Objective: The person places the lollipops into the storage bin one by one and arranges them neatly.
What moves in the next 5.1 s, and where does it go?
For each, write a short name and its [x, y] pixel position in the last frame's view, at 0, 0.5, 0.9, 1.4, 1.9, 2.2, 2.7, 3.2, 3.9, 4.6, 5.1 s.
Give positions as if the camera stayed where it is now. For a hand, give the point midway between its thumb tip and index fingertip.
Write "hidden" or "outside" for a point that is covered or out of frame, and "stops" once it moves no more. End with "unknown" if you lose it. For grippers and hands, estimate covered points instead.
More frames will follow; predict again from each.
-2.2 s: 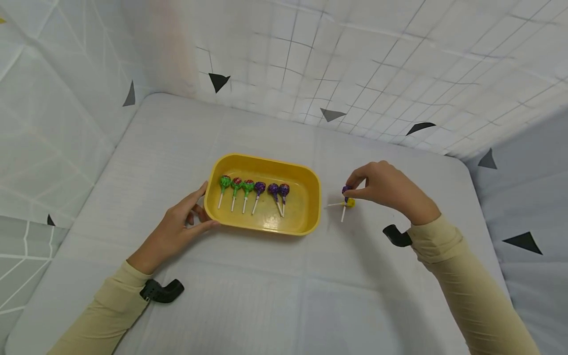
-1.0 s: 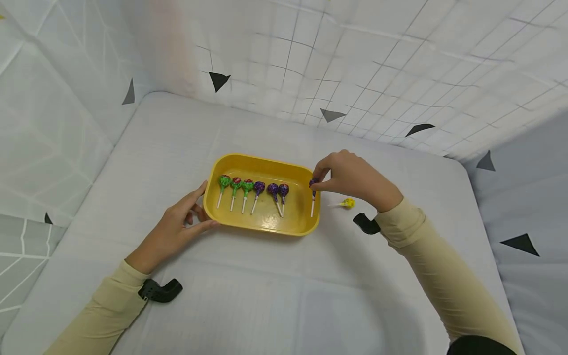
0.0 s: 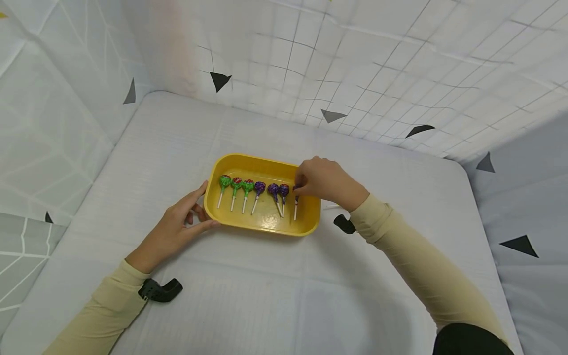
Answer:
right hand: [301, 193] [300, 194] [299, 194] [299, 194] [300, 194] [300, 192] [312, 189] [333, 187] [347, 196] [357, 205] [354, 203]

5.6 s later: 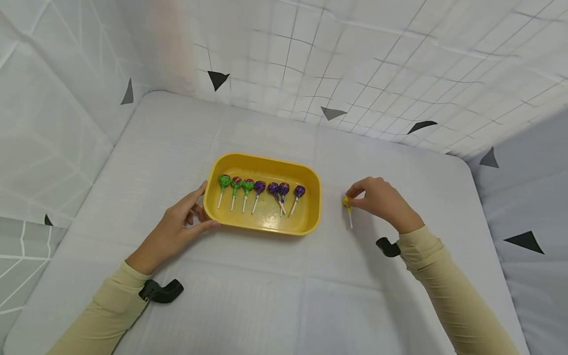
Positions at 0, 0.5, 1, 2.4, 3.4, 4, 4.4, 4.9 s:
yellow lollipop: [347, 205] [348, 206] [348, 206] [341, 194] [316, 193] [309, 201] [307, 205] [306, 206]
right hand: [353, 202] [353, 203] [353, 202] [346, 190] [320, 187] [312, 197] stops

